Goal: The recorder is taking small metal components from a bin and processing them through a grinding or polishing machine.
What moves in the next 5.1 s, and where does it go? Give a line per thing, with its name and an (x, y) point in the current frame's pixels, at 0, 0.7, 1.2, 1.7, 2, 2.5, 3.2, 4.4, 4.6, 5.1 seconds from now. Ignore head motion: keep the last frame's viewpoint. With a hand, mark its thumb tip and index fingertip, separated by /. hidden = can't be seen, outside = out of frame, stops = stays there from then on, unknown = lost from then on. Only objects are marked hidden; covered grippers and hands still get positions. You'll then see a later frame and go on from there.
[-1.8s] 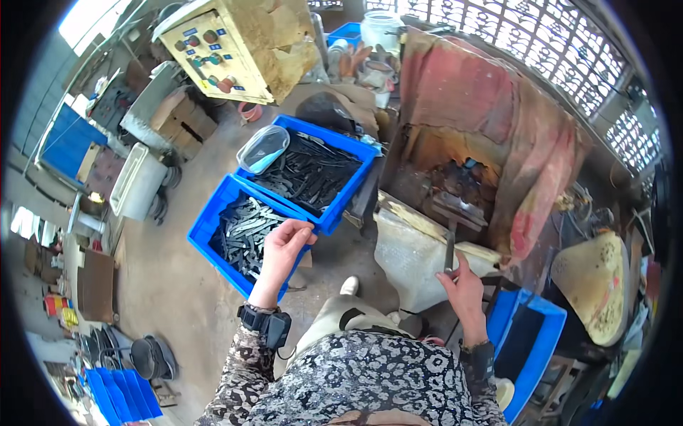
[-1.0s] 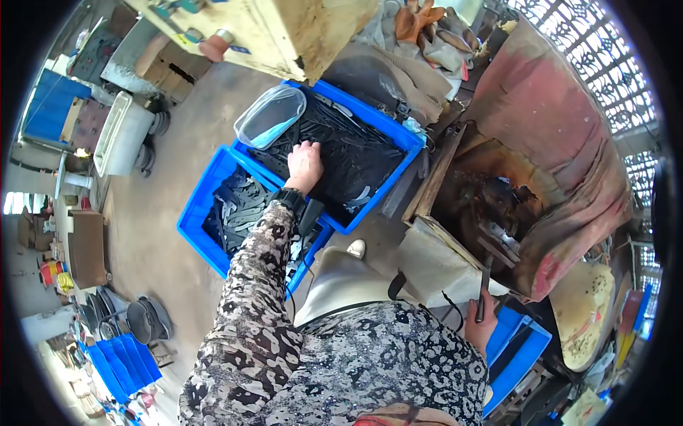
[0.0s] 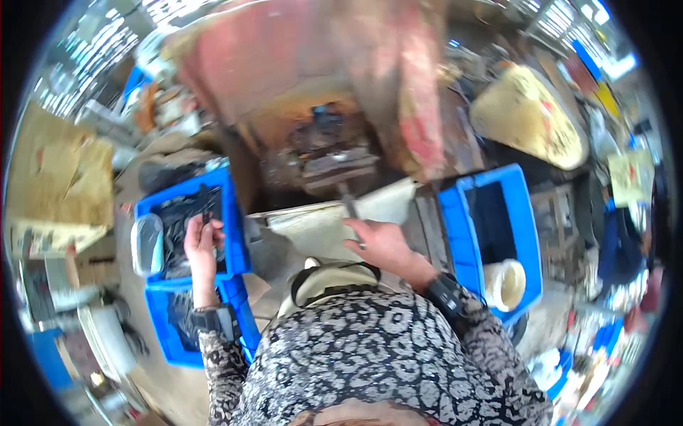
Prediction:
hinged metal grinding fixture with lever handle: (341, 183) (326, 177) stops
dark flat metal blade blank: (205, 206) (248, 188) (241, 180) (303, 152) (294, 160) (210, 194) hidden hidden hidden hidden
flat steel blade blank with a shiny side: hidden hidden (469, 183) (339, 154) (324, 160) (354, 165) (299, 157) (371, 153) (375, 155) (387, 159)
left hand: (209, 224)/(212, 217) (246, 203)/(249, 189) (243, 208)/(253, 197) (306, 181)/(315, 171) (284, 175)/(286, 170) (210, 217)/(211, 210) (85, 253)/(68, 252) (77, 241)/(70, 253) (75, 237)/(69, 249) (65, 235)/(53, 245)
right hand: (347, 245)/(346, 221) (436, 204)/(444, 197) (466, 183)/(466, 190) (332, 154)/(335, 155) (328, 165)/(326, 163) (329, 181)/(326, 172) (225, 162)/(225, 177) (337, 153)/(334, 164) unknown

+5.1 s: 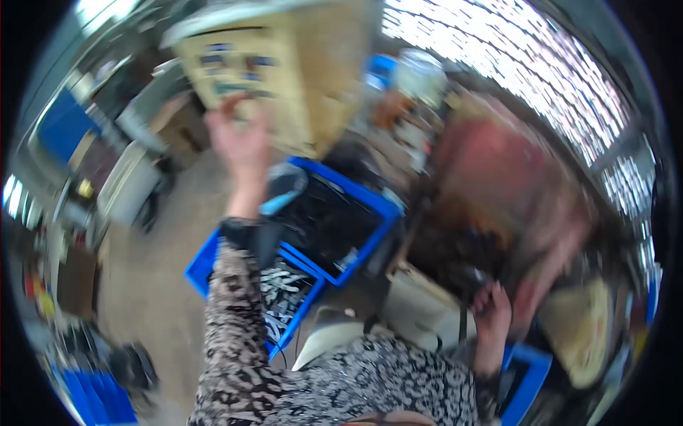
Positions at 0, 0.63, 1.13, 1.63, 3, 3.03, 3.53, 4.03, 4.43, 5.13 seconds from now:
hinged metal grinding fixture with lever handle: (467, 285) (467, 285) (467, 285) (467, 285) (466, 291) (466, 291) (464, 291) (479, 266) (484, 248) (485, 243)
dark flat metal blade blank: hidden hidden (476, 282) (473, 290) (459, 253) (460, 253) (461, 251) (447, 230) (447, 229) hidden
flat steel blade blank with a shiny side: (497, 303) (502, 315) (469, 277) (462, 300) (468, 269) (468, 269) (468, 269) hidden hidden hidden
left hand: (260, 110)/(236, 99) (238, 99)/(223, 99) (465, 299)/(474, 290) (457, 303)/(464, 304) (444, 255)/(454, 257) (444, 255)/(454, 257) (444, 256)/(454, 258) (418, 251)/(442, 234) (420, 252)/(444, 235) unknown
right hand: (499, 285)/(491, 289) (509, 313)/(499, 316) (481, 290)/(471, 281) (476, 301)/(473, 294) (439, 337)/(450, 328) (439, 337)/(450, 328) (438, 336)/(450, 327) (490, 275)/(503, 276) (520, 211)/(524, 218) (521, 195)/(523, 206)

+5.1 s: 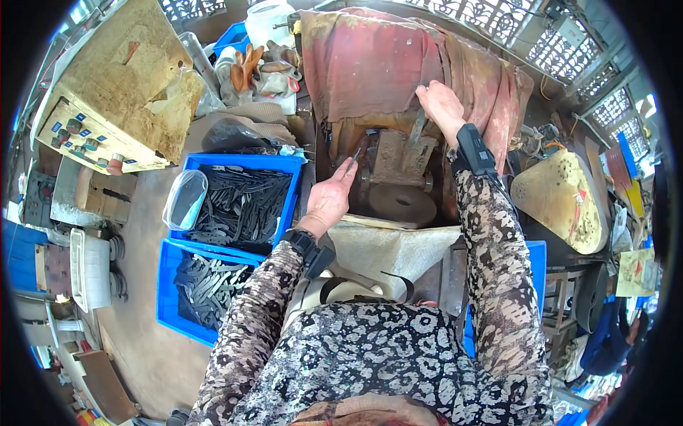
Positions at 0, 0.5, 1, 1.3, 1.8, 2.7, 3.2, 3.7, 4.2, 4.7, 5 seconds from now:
hinged metal grinding fixture with lever handle: (408, 151) (408, 149) (408, 150) (408, 156) (408, 150) (407, 152) (406, 154) (406, 154) (406, 154) (407, 153) (408, 169)
dark flat metal blade blank: hidden hidden (354, 155) (354, 157) (364, 154) (356, 160) (353, 176) (378, 191) (407, 208) (339, 218) (313, 223)
right hand: (422, 86)/(432, 97) (417, 82)/(429, 97) (416, 83)/(428, 98) (420, 96)/(434, 105) (420, 78)/(435, 87) (412, 78)/(431, 90) (425, 172)/(429, 174) (415, 195)/(415, 196) (400, 222)/(397, 211) (419, 84)/(431, 85) (434, 147)/(443, 146)

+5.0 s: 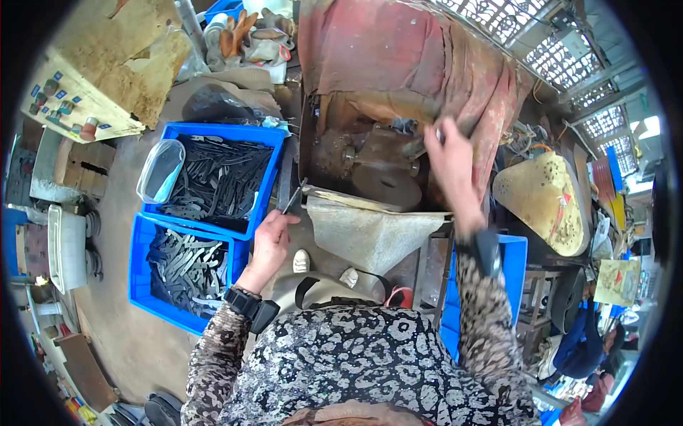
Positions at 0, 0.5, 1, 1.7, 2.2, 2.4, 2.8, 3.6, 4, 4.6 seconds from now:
hinged metal grinding fixture with lever handle: (397, 150) (393, 187) (392, 191) (392, 191) (397, 189) (397, 189) (397, 189) (398, 190) (397, 138) (395, 131)
dark flat metal blade blank: (293, 199) (321, 180) (320, 182) (353, 157) (397, 177) (397, 151) (379, 158) (383, 162) hidden hidden
flat steel blade blank with a shiny side: hidden (396, 163) (396, 163) (383, 166) (447, 182) (463, 207) (482, 242) stops
left hand: (284, 227)/(298, 222) (307, 211)/(323, 204) (309, 212)/(323, 205) (346, 166)/(347, 167) (389, 191)/(393, 187) (377, 187)/(403, 164) (351, 159)/(367, 153) (346, 160)/(363, 155) (338, 169)/(341, 161) (339, 169)/(338, 167)
right hand: (428, 130)/(436, 130) (397, 245)/(397, 240) (391, 251)/(392, 246) (389, 253)/(390, 245) (430, 183)/(423, 179) (467, 207)/(466, 205) (476, 242)/(476, 248) (388, 247)/(395, 227) (422, 89)/(433, 88) (417, 73)/(423, 78)

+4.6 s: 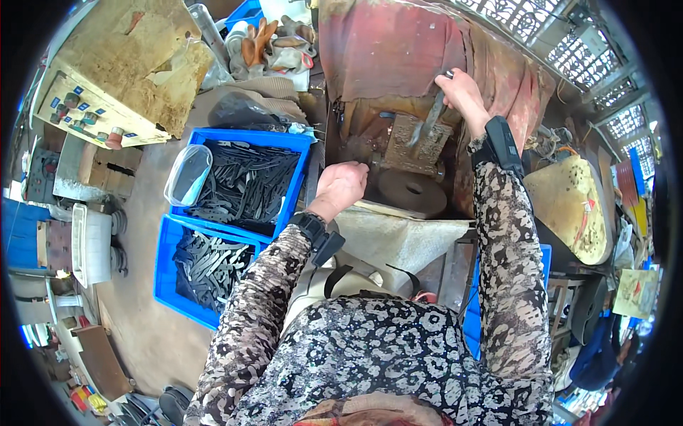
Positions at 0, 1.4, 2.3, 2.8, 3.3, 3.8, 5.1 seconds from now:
left hand: (364, 176)/(364, 173) (368, 176)/(365, 178) (375, 179)/(374, 180) (369, 152)/(370, 155) (357, 133)/(358, 132) (349, 116)/(349, 116) (468, 228)/(489, 205)
right hand: (439, 78)/(446, 83) (448, 166)/(452, 173) (451, 179)/(452, 185) (397, 196)/(395, 199) (309, 208)/(312, 213) (338, 208)/(328, 214) (413, 165)/(413, 169)

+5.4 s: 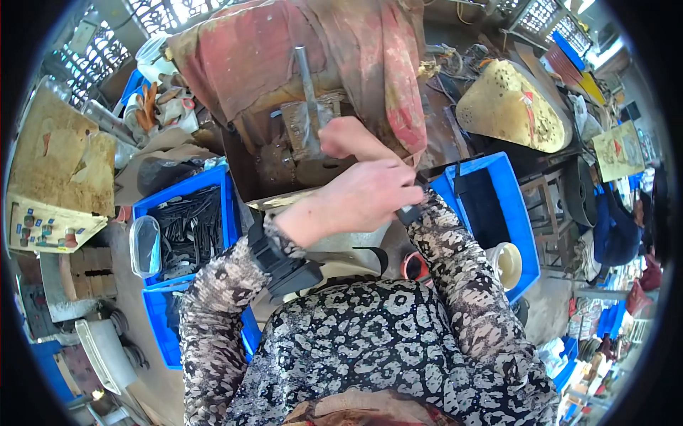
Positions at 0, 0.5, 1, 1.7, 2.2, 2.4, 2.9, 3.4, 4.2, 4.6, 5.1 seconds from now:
left hand: (389, 212)/(417, 197) (382, 211)/(403, 201) (374, 201)/(392, 179) (259, 98)/(259, 96) (253, 123)/(253, 122) (250, 120)/(250, 121) (240, 138)/(240, 139) (228, 137)/(228, 137) (235, 104)/(228, 103) (241, 118)/(233, 118) (255, 146)/(250, 145)
right hand: (323, 135)/(324, 139) (325, 105)/(320, 110) (315, 142)/(323, 139) (256, 252)/(247, 242) (209, 207)/(211, 223) (217, 211)/(217, 227) (270, 186)/(266, 199) (218, 234)/(209, 229) (217, 175)/(218, 194) (224, 189)/(220, 228) (286, 188)/(285, 208)

